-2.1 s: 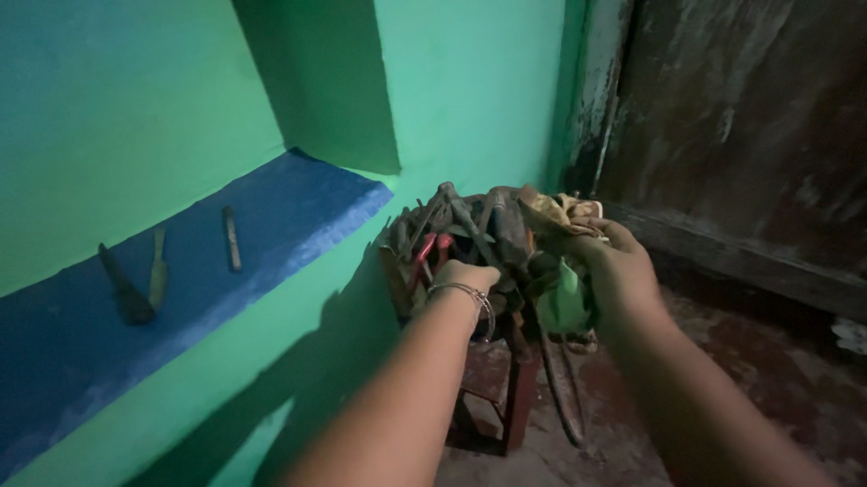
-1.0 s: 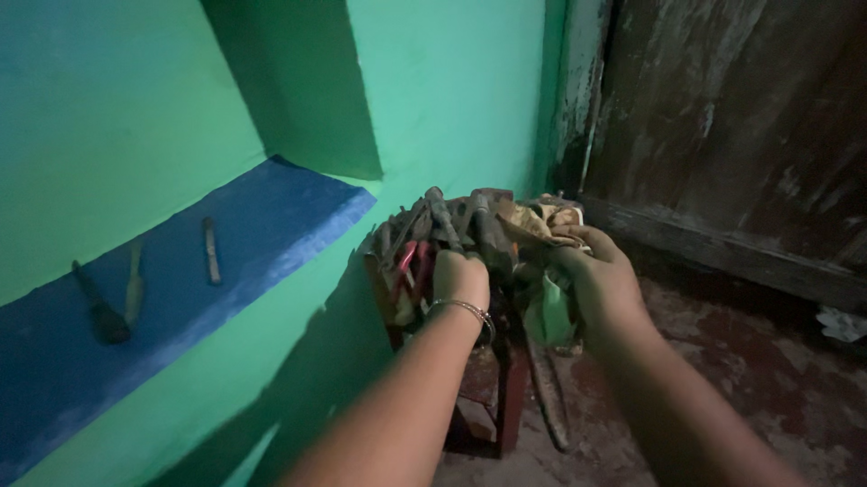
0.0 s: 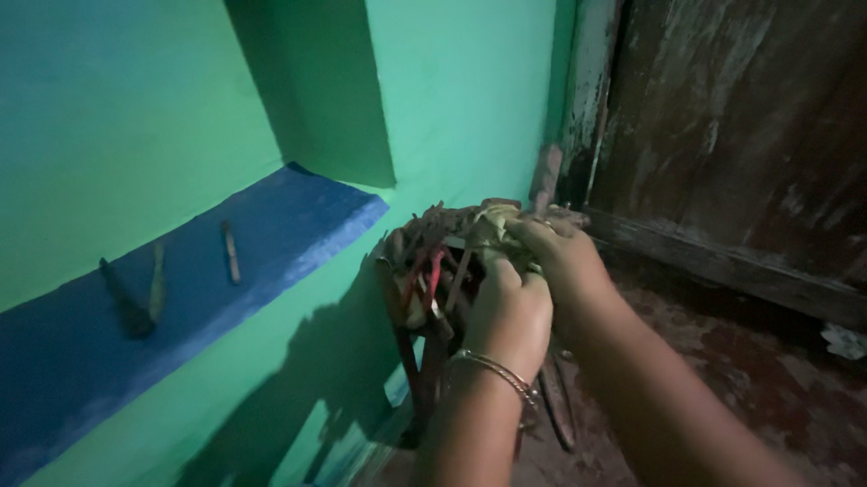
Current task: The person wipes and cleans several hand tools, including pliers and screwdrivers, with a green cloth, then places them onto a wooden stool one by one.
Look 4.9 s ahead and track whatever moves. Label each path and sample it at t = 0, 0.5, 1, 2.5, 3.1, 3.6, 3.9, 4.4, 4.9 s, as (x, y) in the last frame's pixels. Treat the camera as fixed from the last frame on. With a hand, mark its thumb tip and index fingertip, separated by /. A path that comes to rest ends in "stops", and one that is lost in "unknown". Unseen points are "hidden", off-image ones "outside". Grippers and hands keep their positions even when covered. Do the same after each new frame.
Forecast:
green and tan cloth: (504, 233) (519, 238) (490, 232) (496, 229) (498, 246) (470, 261) (472, 268) (463, 269) (500, 244)
large rusty metal chisel: (532, 230) (537, 241) (507, 233) (504, 246) (494, 262) (480, 266) (484, 264) (478, 267) (497, 261)
left hand: (527, 271)/(510, 267) (512, 284)/(518, 300) (496, 276)/(502, 270) (490, 283)/(502, 276) (483, 284)/(501, 297) (485, 294)/(497, 291) (474, 300)/(484, 303) (483, 315)/(491, 316) (506, 320)/(500, 298)
right hand: (521, 227)/(508, 231) (532, 214)/(523, 217) (504, 197)/(506, 201) (492, 199)/(504, 187) (492, 202)/(484, 206) (474, 245)/(493, 215) (474, 258)/(490, 229) (468, 262)/(481, 238) (489, 228)/(503, 207)

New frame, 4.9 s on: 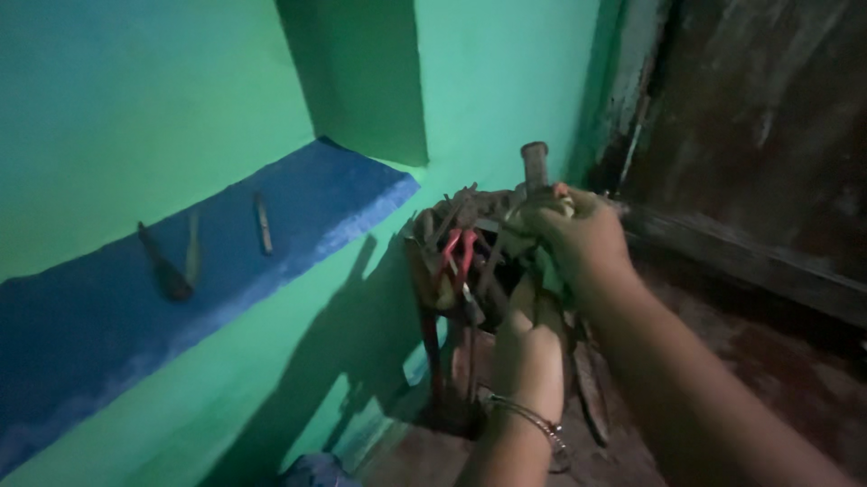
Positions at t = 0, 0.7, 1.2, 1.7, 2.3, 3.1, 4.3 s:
green and tan cloth: (542, 233) (535, 280) (551, 267) (539, 316) (563, 334) (584, 339) (597, 337)
large rusty metal chisel: (538, 250) (532, 270) (534, 269) (518, 240) (521, 230) (531, 239) (511, 240)
left hand: (545, 312)/(537, 289) (528, 305)/(540, 322) (525, 300)/(550, 314) (537, 219)/(537, 237) (517, 189)/(540, 199) (527, 228)/(547, 229) (514, 229)/(525, 219)
right hand: (533, 215)/(547, 194) (524, 240)/(515, 244) (522, 240)/(525, 236) (516, 267)/(532, 255) (546, 275)/(519, 272) (574, 274)/(549, 276) (603, 330)/(604, 299)

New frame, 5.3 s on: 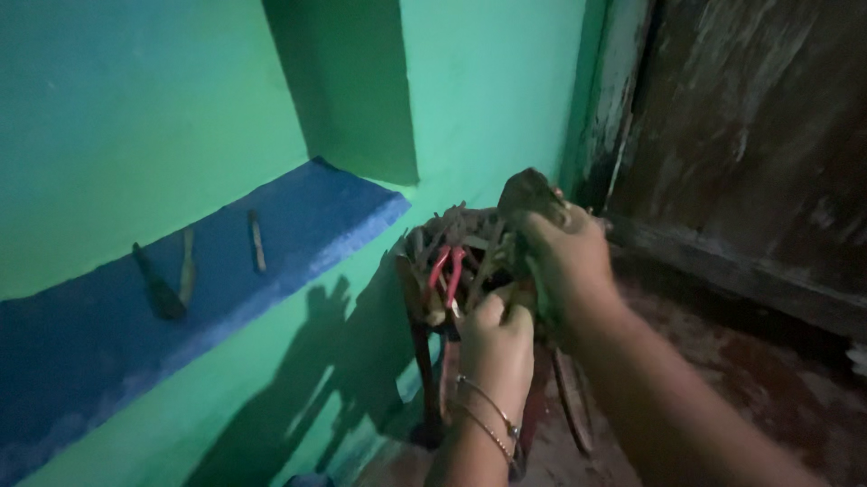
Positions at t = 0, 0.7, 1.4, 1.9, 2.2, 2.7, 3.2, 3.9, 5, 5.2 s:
green and tan cloth: (531, 227) (522, 237) (496, 245) (461, 245) (453, 264) (436, 277) (421, 277) (423, 285) (438, 281) (439, 289)
large rusty metal chisel: (520, 277) (516, 291) (495, 291) (463, 286) (435, 303) (418, 306) (421, 301) (412, 294) (442, 284) (429, 287)
left hand: (522, 296)/(526, 288) (522, 321)/(518, 331) (488, 313)/(497, 323) (457, 323)/(471, 334) (422, 304)/(439, 326) (408, 326)/(421, 352) (413, 325)/(430, 344) (405, 326)/(421, 351) (427, 335)/(444, 363) (416, 341)/(431, 376)
right hand: (520, 218)/(533, 205) (509, 223)/(509, 211) (482, 225)/(486, 212) (444, 225)/(443, 215) (435, 222)/(420, 227) (421, 242)/(406, 259) (411, 247)/(403, 251) (407, 262)/(395, 255) (427, 265)/(427, 260) (419, 265)/(408, 267)

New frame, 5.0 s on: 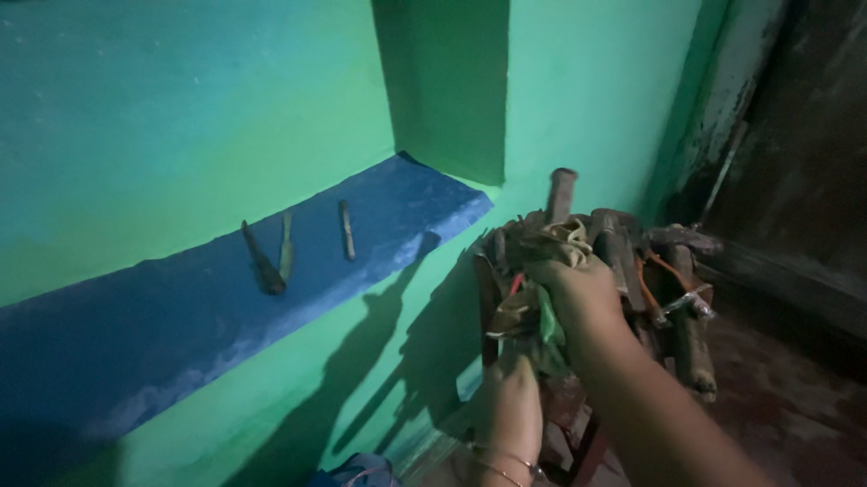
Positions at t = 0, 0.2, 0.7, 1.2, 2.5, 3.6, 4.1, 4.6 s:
green and tan cloth: (542, 284) (546, 293) (523, 274) (522, 298) (531, 337) (540, 349) (514, 256) (528, 245)
large rusty metal chisel: (539, 287) (531, 289) (518, 274) (502, 264) (493, 267) (485, 247) (506, 270) (523, 293)
left hand: (518, 338)/(532, 370) (510, 343)/(526, 383) (481, 319)/(502, 333) (497, 253)/(511, 261) (515, 270)/(519, 275) (498, 254)/(505, 258) (503, 287)/(531, 295) (511, 302)/(532, 339)
right hand: (532, 266)/(531, 260) (528, 266)/(513, 266) (509, 278)/(508, 251) (503, 304)/(508, 278) (505, 353)/(520, 311) (516, 333)/(528, 304) (528, 233)/(534, 228) (500, 165)/(489, 166)

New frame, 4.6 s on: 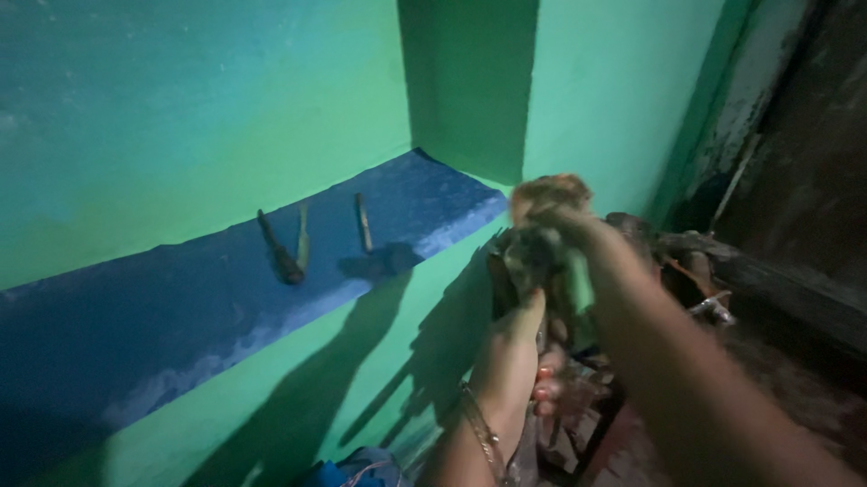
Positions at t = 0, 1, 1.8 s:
green and tan cloth: (551, 243) (555, 229) (393, 234)
large rusty metal chisel: (545, 291) (522, 271) (335, 216)
left hand: (532, 299)/(553, 336) (518, 319)/(514, 318) (337, 236)/(331, 218)
right hand: (528, 164)/(515, 165) (544, 195)/(542, 192) (369, 219)/(392, 209)

